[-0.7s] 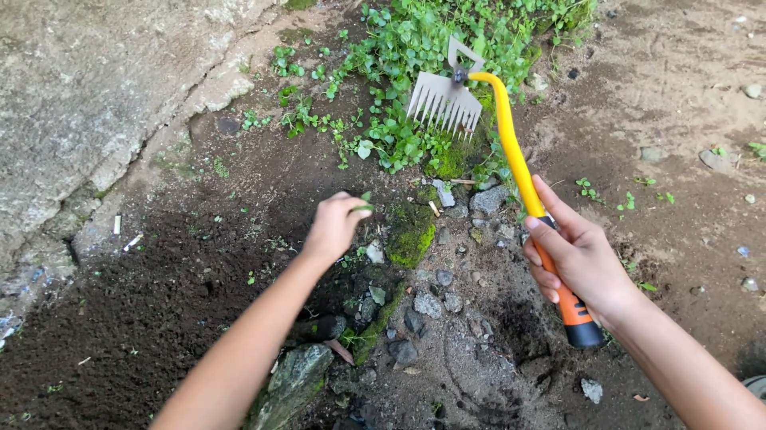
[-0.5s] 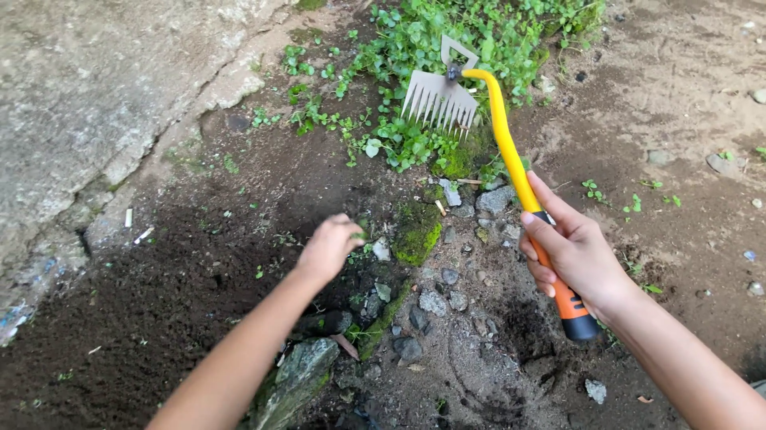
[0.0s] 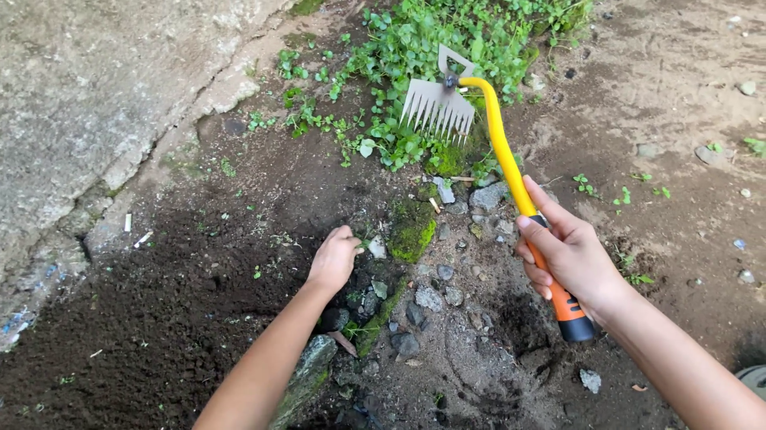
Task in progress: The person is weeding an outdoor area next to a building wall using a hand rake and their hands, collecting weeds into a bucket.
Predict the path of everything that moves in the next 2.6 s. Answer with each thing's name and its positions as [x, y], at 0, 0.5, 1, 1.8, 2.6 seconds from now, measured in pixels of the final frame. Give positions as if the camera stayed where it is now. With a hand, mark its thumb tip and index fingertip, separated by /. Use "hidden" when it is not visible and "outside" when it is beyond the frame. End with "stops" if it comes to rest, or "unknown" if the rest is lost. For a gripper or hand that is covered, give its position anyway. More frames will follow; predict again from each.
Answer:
hand rake with yellow and orange handle: [509, 167] [515, 162] [533, 169] outside [398, 194]
small bunch of green weeds: [360, 246] [370, 223] [360, 233] hidden hidden
left hand: [358, 250]/[360, 247] [367, 230]/[369, 223] [354, 241]/[357, 239] [581, 232]/[562, 178] [359, 254]/[357, 246]
right hand: [521, 228]/[523, 178] [528, 224]/[529, 173] [541, 224]/[546, 181] [747, 196]/outside [442, 253]/[431, 209]

